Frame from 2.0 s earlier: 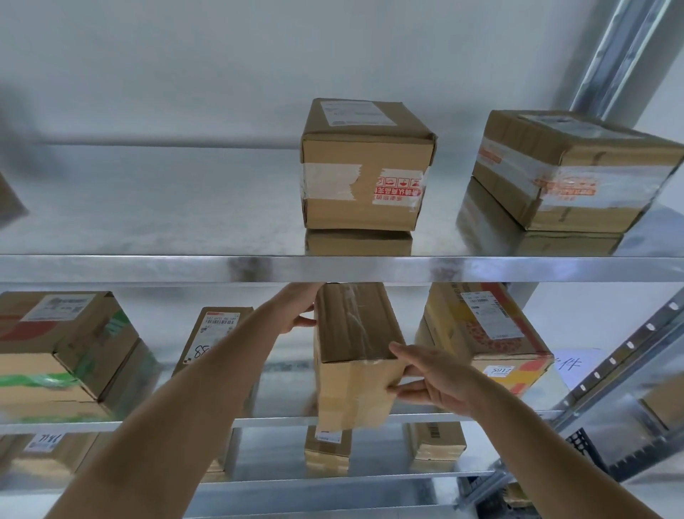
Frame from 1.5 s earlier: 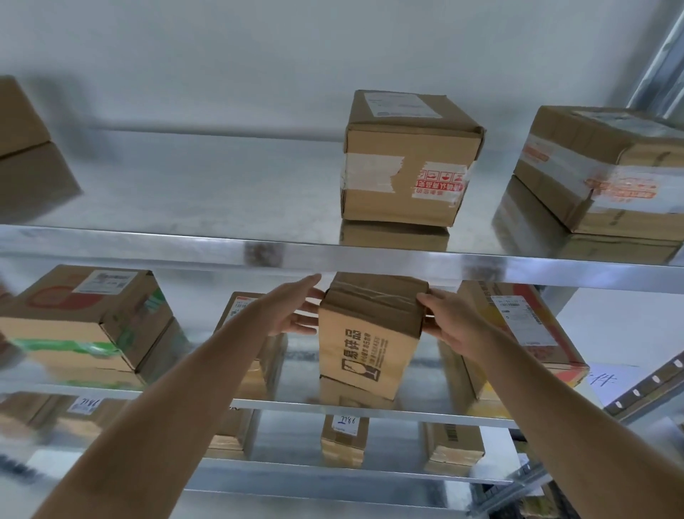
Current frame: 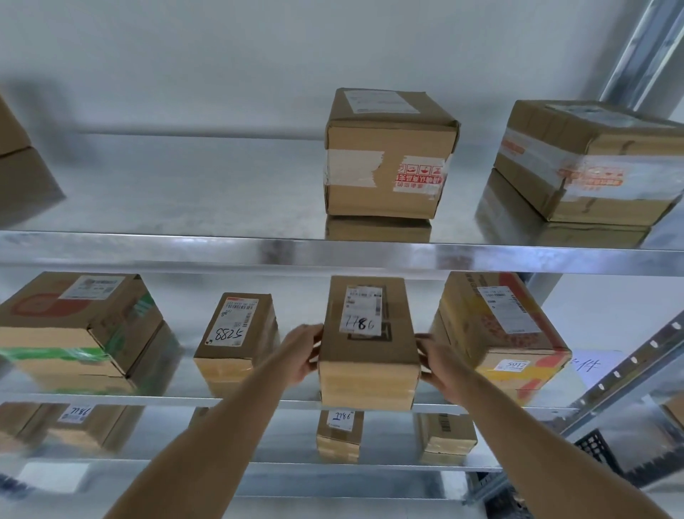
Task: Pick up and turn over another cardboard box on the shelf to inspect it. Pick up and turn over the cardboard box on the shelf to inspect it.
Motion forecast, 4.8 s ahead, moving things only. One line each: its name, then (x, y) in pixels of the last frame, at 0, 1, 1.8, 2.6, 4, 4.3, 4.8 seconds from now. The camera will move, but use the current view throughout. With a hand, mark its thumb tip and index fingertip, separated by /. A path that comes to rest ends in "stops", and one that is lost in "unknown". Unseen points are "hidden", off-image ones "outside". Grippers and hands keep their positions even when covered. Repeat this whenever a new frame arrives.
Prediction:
small cardboard box labeled 8825: (236, 337) (236, 337) (236, 337) (236, 337) (217, 340) (215, 340) (224, 343)
left hand: (325, 331)/(332, 340) (328, 330)/(333, 327) (284, 311)/(286, 304) (170, 317)/(173, 308) (180, 356)/(191, 355) (182, 352)/(192, 354) (204, 365)/(202, 346)
right hand: (418, 343)/(405, 343) (413, 339)/(396, 336) (373, 304)/(379, 312) (240, 308)/(257, 305) (251, 356)/(244, 357) (243, 351)/(242, 354) (235, 353)/(253, 345)

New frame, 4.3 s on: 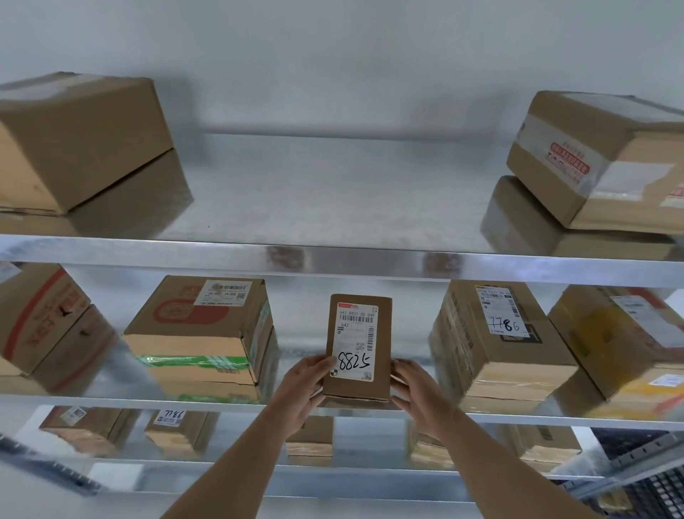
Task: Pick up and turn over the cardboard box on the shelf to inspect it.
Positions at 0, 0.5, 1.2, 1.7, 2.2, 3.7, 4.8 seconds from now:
small cardboard box labeled 8825: (359, 349) (371, 352) (369, 346) (370, 347) (375, 344) (362, 347) (373, 339)
left hand: (337, 363)/(334, 363) (360, 376)/(342, 355) (341, 354)/(354, 350) (341, 351)/(354, 349) (356, 357)/(350, 335) (342, 339)/(344, 343) (345, 340)/(358, 337)
right hand: (390, 361)/(383, 363) (389, 364)/(394, 355) (398, 350)/(384, 348) (395, 347)/(384, 348) (390, 356)/(399, 346) (395, 359)/(392, 349) (402, 343)/(389, 337)

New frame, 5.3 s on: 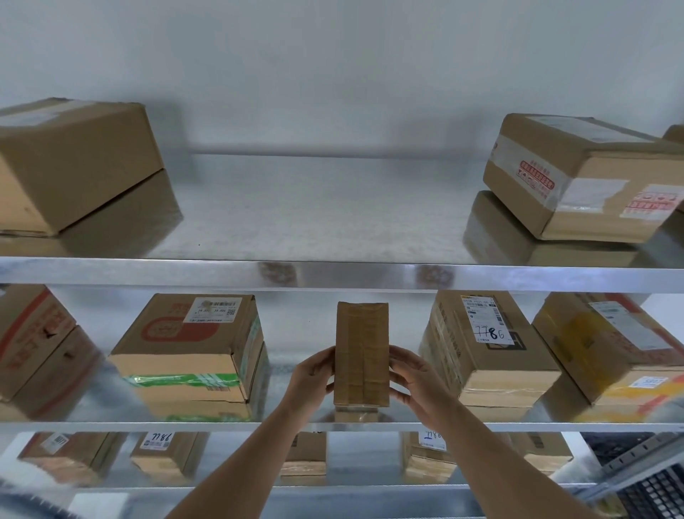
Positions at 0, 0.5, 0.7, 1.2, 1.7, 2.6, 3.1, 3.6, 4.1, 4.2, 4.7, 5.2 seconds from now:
left hand: (335, 355)/(348, 354) (326, 349)/(338, 348) (325, 345)/(336, 346) (327, 356)/(337, 348) (327, 354)/(339, 348) (318, 345)/(333, 343) (322, 346)/(334, 338) (324, 338)/(335, 332) (314, 331)/(332, 341) (314, 333)/(332, 350) (327, 369)/(336, 364) (341, 358)/(337, 364)
right hand: (388, 357)/(377, 352) (391, 346)/(378, 350) (385, 346)/(376, 351) (380, 356)/(367, 348) (378, 356)/(369, 350) (386, 345)/(372, 352) (382, 343)/(368, 340) (383, 338)/(367, 338) (384, 339)/(369, 332) (383, 340)/(367, 333) (363, 361)/(371, 341) (373, 362)/(376, 362)

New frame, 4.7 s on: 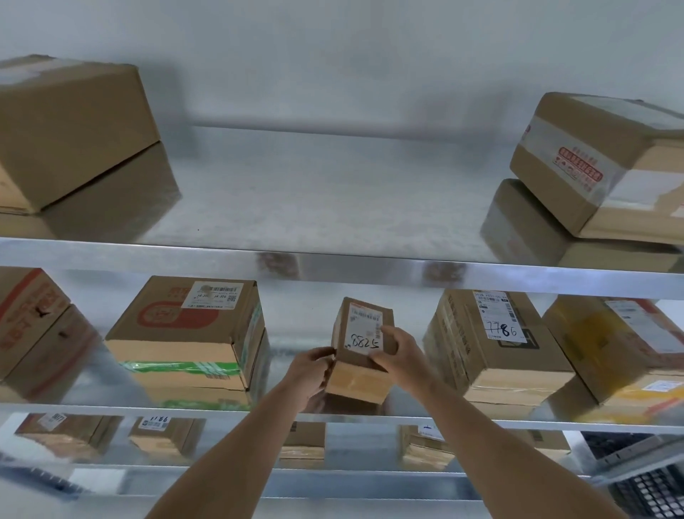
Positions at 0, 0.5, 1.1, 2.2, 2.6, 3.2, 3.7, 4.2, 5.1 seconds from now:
left hand: (331, 360)/(340, 355) (345, 350)/(341, 355) (352, 360)/(336, 363) (348, 352)/(331, 342) (338, 350)/(344, 340) (356, 353)/(345, 359) (357, 355)/(343, 360) (356, 354)/(343, 359) (336, 342)/(346, 358)
right hand: (369, 354)/(377, 333) (379, 354)/(381, 354) (372, 359)/(384, 363) (383, 345)/(381, 363) (379, 349)/(390, 345) (376, 355)/(383, 360) (374, 356)/(382, 359) (375, 355)/(382, 360) (384, 367)/(387, 364)

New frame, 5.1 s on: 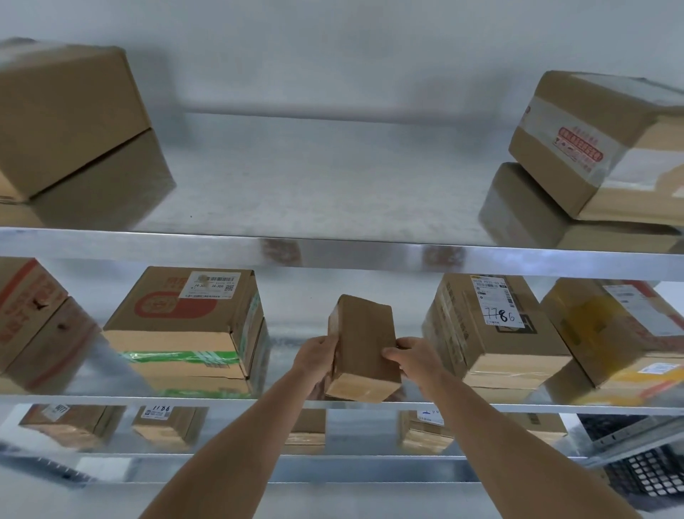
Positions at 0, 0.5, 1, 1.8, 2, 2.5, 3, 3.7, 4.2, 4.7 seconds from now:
left hand: (335, 330)/(345, 346) (347, 349)/(336, 353) (348, 354)/(333, 352) (344, 345)/(336, 348) (340, 343)/(323, 323) (346, 330)/(347, 351) (356, 343)/(343, 349) (356, 345)/(343, 348) (355, 342)/(344, 347) (349, 331)/(342, 321)
right hand: (383, 354)/(386, 351) (374, 350)/(381, 353) (371, 349)/(381, 353) (375, 340)/(379, 354) (388, 336)/(384, 346) (379, 345)/(380, 347) (374, 345)/(380, 351) (374, 346)/(378, 351) (374, 345)/(378, 350) (381, 321)/(372, 338)

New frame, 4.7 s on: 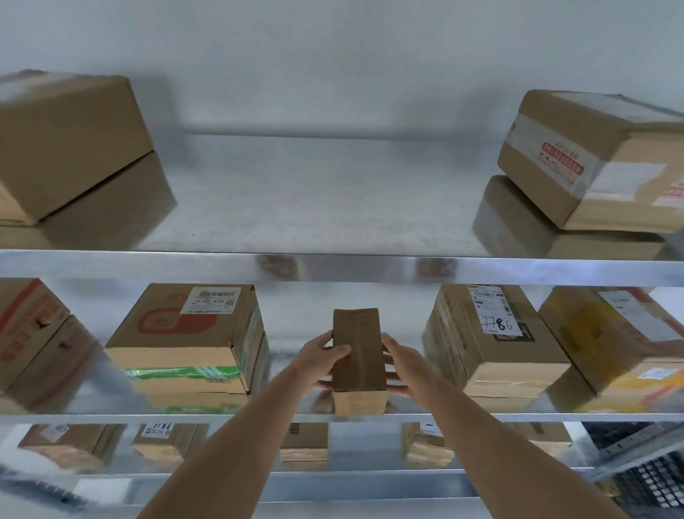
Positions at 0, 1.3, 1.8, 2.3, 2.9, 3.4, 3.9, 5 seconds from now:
small cardboard box labeled 8825: (358, 361) (359, 357) (359, 357) (358, 357) (359, 357) (359, 357) (355, 337) (355, 354)
left hand: (349, 343)/(342, 333) (329, 328)/(333, 345) (353, 343)/(336, 345) (349, 347)/(336, 344) (352, 341)/(335, 344) (321, 351)/(337, 369) (321, 323)/(337, 345) (353, 333)/(339, 346)
right hand: (380, 332)/(372, 350) (392, 336)/(383, 348) (367, 342)/(377, 344) (367, 345)/(377, 345) (366, 339)/(377, 346) (394, 352)/(380, 372) (393, 330)/(375, 347) (366, 331)/(372, 344)

